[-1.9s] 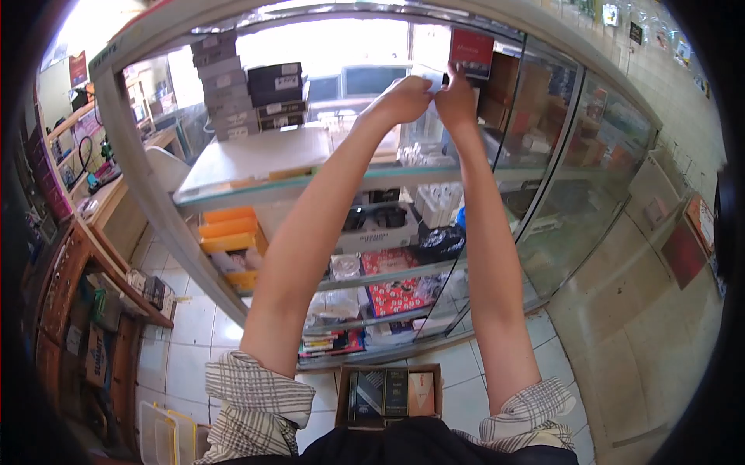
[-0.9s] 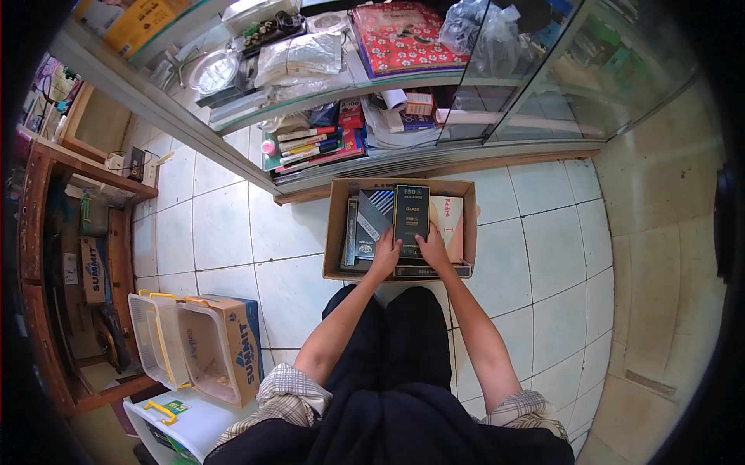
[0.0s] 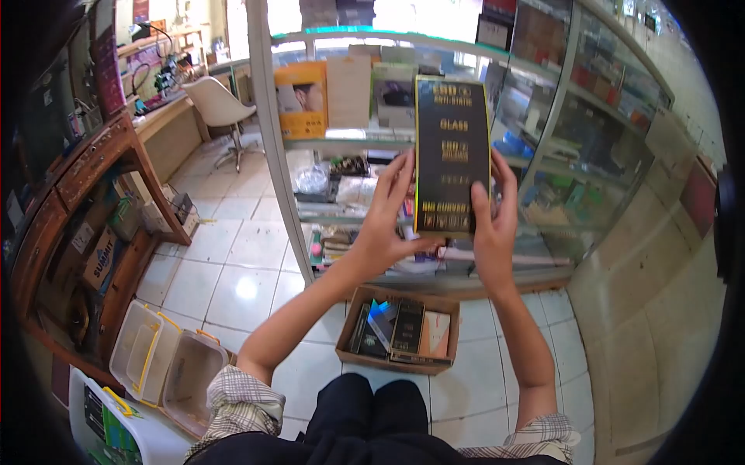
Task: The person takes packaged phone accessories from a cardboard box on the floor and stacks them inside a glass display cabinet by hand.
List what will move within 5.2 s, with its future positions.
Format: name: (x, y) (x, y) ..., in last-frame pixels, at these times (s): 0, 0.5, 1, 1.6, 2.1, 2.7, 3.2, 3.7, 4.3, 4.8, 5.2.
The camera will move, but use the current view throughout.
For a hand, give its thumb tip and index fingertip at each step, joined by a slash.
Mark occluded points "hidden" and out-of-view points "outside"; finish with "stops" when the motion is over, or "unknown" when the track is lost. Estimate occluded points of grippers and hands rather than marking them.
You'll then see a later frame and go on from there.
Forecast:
black and gold screen protector box: (452, 155) outside outside outside hidden hidden hidden outside stops
black and gold screen protector box: (407, 327) (407, 327) (407, 327) (407, 327) (407, 327) (408, 325) (417, 301) (451, 76) (405, 12) (391, 24) (388, 26)
left hand: (441, 242)/(410, 152) outside outside outside (391, 173)/(406, 160) (400, 340)/(393, 328) (405, 315)/(398, 301) (448, 146)/(411, 74) (398, 9)/(383, 8) (381, 23)/(378, 19) (373, 21)/(372, 20)
right hand: (478, 185)/(492, 152) outside outside outside (447, 156)/(440, 146) (406, 339)/(424, 331) (420, 316)/(438, 302) (476, 110)/(496, 83) (408, 3)/(417, 11) (393, 26)/(403, 26) (388, 26)/(401, 23)

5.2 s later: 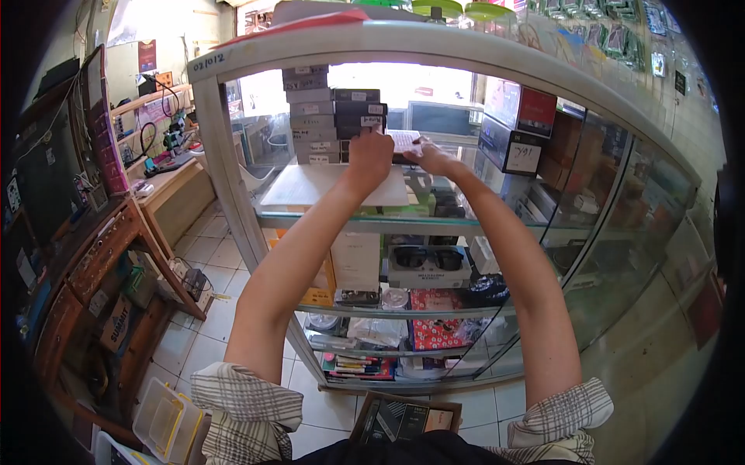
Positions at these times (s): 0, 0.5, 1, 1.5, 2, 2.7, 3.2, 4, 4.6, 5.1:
black and gold screen protector box: (419, 453) (419, 453) (419, 453) (420, 453) (416, 455) (447, 415) (485, 247) (407, 146) stops
left hand: (383, 154)/(382, 150) (388, 374)/(396, 373) (403, 437)/(396, 426) (409, 451)/(408, 447) (404, 459)/(407, 451) (404, 408)/(409, 395) (452, 237)/(408, 178) (398, 152)/(402, 143) (392, 141)/(393, 121) (421, 387)/(428, 384)
right hand: (402, 153)/(417, 140) (466, 377)/(462, 372) (414, 436)/(420, 426) (409, 444)/(412, 443) (411, 463)/(413, 453) (477, 420)/(498, 393) (520, 279)/(530, 277) (415, 156)/(408, 140) (442, 125)/(443, 102) (454, 401)/(450, 396)

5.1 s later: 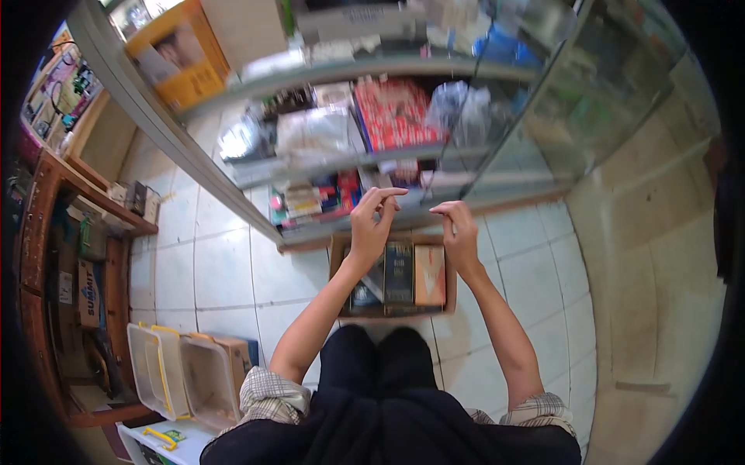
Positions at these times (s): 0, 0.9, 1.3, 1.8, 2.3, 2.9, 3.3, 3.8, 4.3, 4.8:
black and gold screen protector box: (398, 272) (397, 271) (397, 267) (399, 267) (499, 163) hidden outside stops
left hand: (392, 197)/(401, 191) (385, 302)/(390, 268) (386, 297)/(389, 274) (385, 287)/(378, 273) (407, 326)/(345, 218) unknown
right hand: (447, 218)/(439, 209) (409, 301)/(414, 272) (412, 295)/(400, 277) (413, 301)/(408, 287) (515, 298)/(528, 318) unknown

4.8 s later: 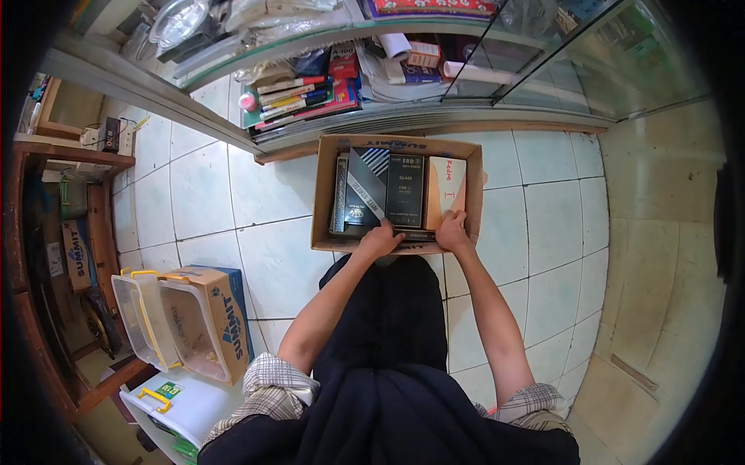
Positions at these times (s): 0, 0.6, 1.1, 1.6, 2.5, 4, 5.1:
black and gold screen protector box: (419, 236) (426, 234) (563, 201) hidden hidden hidden hidden
right hand: (440, 228)/(447, 214) (450, 249)/(456, 227) (577, 201)/(591, 151) unknown

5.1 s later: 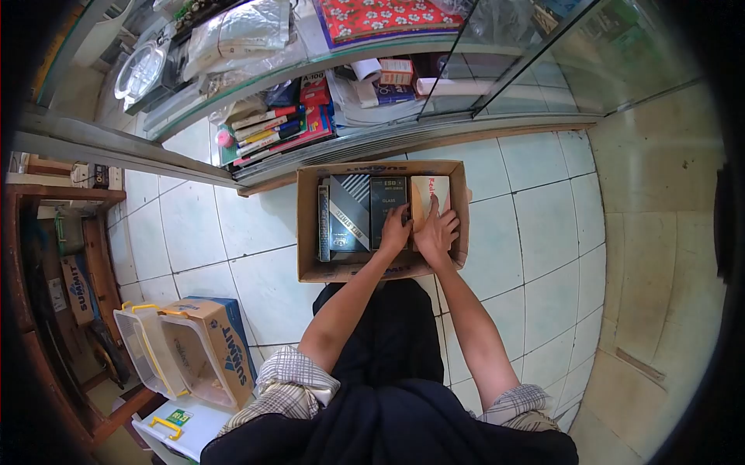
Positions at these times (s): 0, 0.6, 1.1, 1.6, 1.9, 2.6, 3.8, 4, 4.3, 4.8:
pair of orange Redmi phone boxes: (431, 207) (438, 223) hidden hidden hidden hidden hidden hidden hidden hidden
left hand: (410, 222)/(407, 204) (415, 256)/(394, 210) unknown
right hand: (417, 224)/(438, 198) (414, 278)/(471, 235) unknown

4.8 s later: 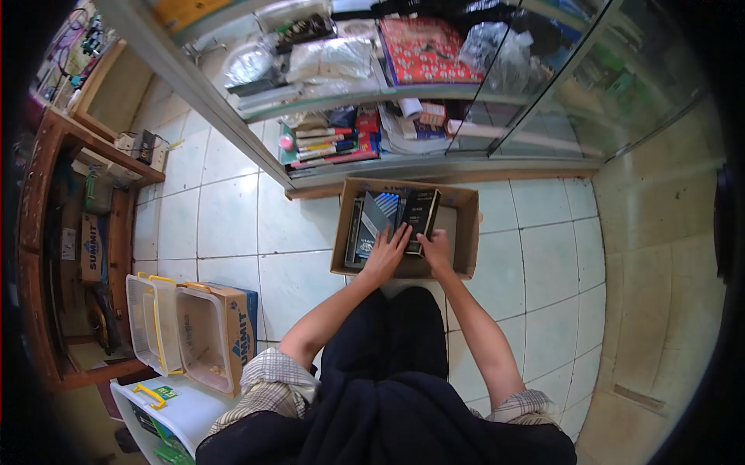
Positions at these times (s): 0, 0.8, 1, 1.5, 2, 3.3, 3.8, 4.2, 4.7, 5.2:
dark gray box with phone outline: hidden (410, 230) (410, 230) (410, 230) (410, 230) (410, 227) (430, 191) hidden hidden hidden

